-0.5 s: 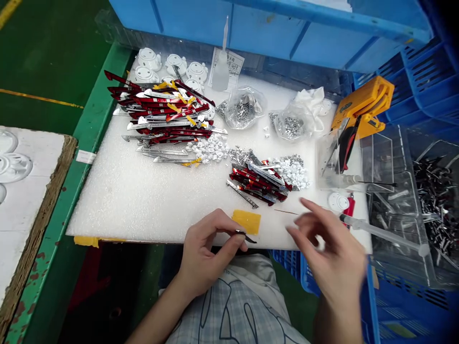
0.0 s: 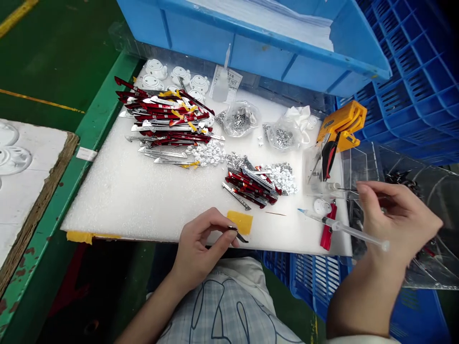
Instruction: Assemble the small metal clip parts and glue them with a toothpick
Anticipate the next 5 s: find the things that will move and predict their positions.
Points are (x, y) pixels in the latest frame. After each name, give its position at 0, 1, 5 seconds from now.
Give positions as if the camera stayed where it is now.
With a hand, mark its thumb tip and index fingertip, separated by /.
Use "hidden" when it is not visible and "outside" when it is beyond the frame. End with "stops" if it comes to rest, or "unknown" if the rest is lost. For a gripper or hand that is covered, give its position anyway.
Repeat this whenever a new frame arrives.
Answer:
dark red metal clip strip: (235, 234) (233, 235) (246, 260)
thin black applicator rod: (354, 191) (274, 237) hidden
left hand: (236, 227)/(234, 235) (238, 230)/(235, 236) (252, 266)/(253, 266)
right hand: (358, 185)/(359, 181) (333, 247)/(304, 247) unknown

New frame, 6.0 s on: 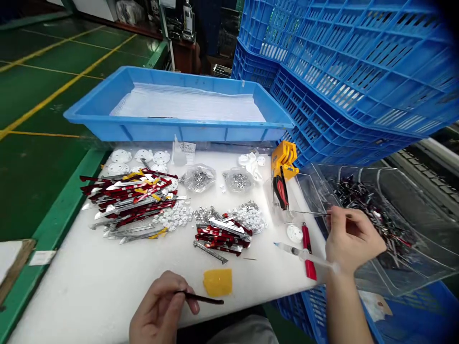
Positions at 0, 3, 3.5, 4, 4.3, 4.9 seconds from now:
dark red metal clip strip: (199, 298) (126, 249) (134, 248) stops
dark red metal clip strip: hidden hidden (134, 217) (189, 297) (209, 316) (219, 321)
thin black applicator rod: (311, 212) hidden hidden (296, 213) stops
left hand: (183, 283)/(187, 292) (124, 252)/(129, 245) (134, 228)/(140, 229) (183, 291)/(187, 297) (203, 310)/(204, 315) (201, 317)/(208, 320)

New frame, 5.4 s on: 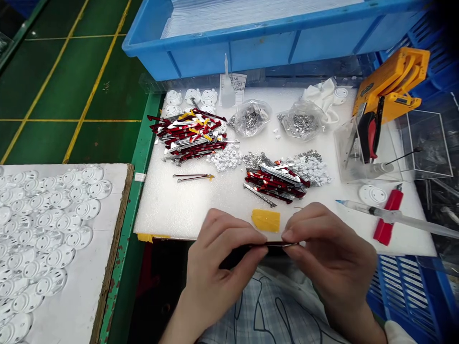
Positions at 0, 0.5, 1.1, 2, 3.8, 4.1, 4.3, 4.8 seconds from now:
dark red metal clip strip: (278, 244) (273, 238) (270, 236) (268, 216) (259, 226) (257, 227) (258, 232) (259, 231)
wooden toothpick: (303, 207) (303, 207) (303, 207) (303, 207) hidden hidden (293, 212) (278, 216)
left hand: (262, 241)/(269, 242) (292, 249)/(285, 252) (263, 232)/(263, 228) (266, 216)/(261, 218) (256, 224)/(256, 225) (258, 225)/(256, 228) (259, 227)/(257, 233) (259, 229)/(259, 232)
right hand: (276, 240)/(280, 243) (279, 233)/(273, 232) (282, 238)/(281, 241) outside/(458, 269) unknown

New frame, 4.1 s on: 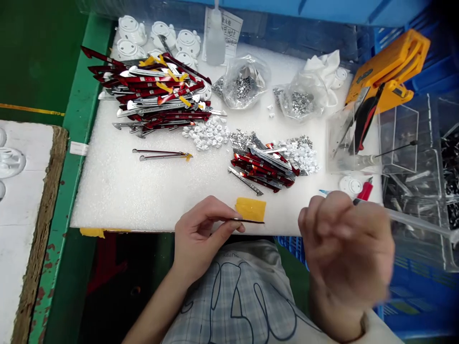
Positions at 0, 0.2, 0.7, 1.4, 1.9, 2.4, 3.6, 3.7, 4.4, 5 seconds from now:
wooden toothpick: hidden (283, 202) (266, 206) (274, 203) (267, 208) (267, 209) (267, 209) (268, 208) (285, 202) (266, 206)

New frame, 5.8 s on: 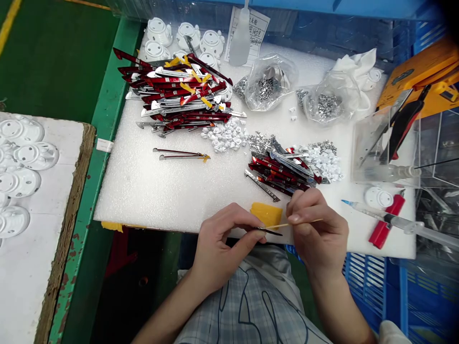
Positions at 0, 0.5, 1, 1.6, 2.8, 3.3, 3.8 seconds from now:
wooden toothpick: (294, 224) (295, 223) (319, 215) (315, 215) (304, 207) stops
left hand: (265, 228)/(266, 235) (264, 226)/(265, 234) (266, 226)/(262, 233) (268, 229)/(263, 234) (255, 223)/(256, 229) (260, 230)/(259, 235) (262, 231)/(263, 238)
right hand: (292, 224)/(290, 221) (296, 222)/(291, 221) (317, 212)/(315, 213) (311, 212)/(311, 214) outside unknown

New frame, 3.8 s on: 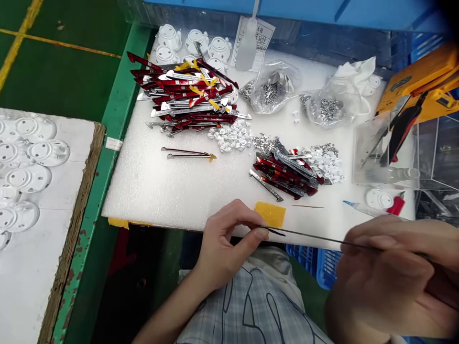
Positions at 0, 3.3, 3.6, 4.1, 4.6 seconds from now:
dark red metal clip strip: (268, 229) (292, 273) (291, 277) (299, 294) (296, 289)
left hand: (267, 229)/(269, 234) (292, 268)/(308, 234) (294, 274)/(318, 247) (297, 287)/(325, 265) (299, 287)/(328, 264)

